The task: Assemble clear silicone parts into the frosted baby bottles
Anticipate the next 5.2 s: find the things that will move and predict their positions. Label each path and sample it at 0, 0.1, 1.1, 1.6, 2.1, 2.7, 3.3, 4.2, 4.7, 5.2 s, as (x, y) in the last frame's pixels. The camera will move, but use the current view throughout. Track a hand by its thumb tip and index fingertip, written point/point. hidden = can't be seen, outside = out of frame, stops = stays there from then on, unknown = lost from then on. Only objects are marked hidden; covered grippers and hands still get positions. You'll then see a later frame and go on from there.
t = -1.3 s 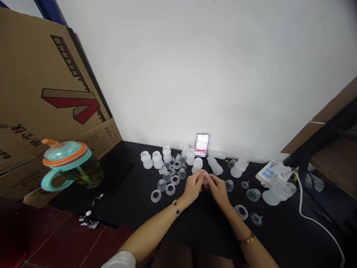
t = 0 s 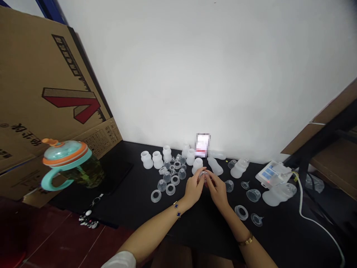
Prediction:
left hand: (205, 174)/(207, 169) (205, 174)/(207, 169) (205, 174)/(208, 174) (205, 174)/(208, 174) stops

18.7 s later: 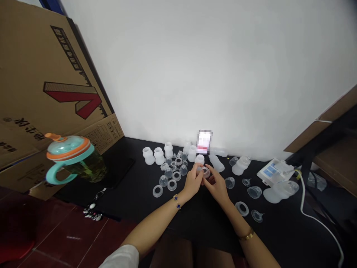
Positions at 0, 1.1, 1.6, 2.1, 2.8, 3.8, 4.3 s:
clear silicone nipple with collar ring: (204, 172) (204, 172) (204, 172) (204, 173) (205, 173) (206, 168) (210, 168)
right hand: (203, 177)/(204, 165) (204, 177)/(204, 166) (205, 177)/(204, 166) (204, 178)/(202, 167) (203, 176)/(204, 167) (204, 176)/(207, 162) (212, 171)/(212, 163)

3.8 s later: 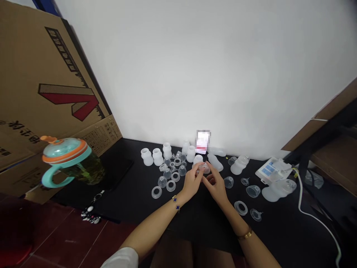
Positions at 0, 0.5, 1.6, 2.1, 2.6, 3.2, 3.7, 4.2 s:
clear silicone nipple with collar ring: (205, 168) (209, 168) (209, 172) (210, 173) (208, 170) (208, 169) (212, 167) (212, 168)
left hand: (204, 169)/(206, 164) (208, 173)/(208, 164) (210, 179)/(207, 166) (212, 179)/(208, 167) (209, 173)/(207, 167) (210, 174)/(205, 166) (205, 171)/(197, 159) (200, 168)/(196, 158)
right hand: (202, 176)/(205, 162) (211, 171)/(210, 163) (211, 171)/(211, 169) (211, 170)/(212, 169) (214, 168)/(212, 166) (212, 169)/(210, 166) (214, 167)/(211, 166) (215, 166)/(212, 167)

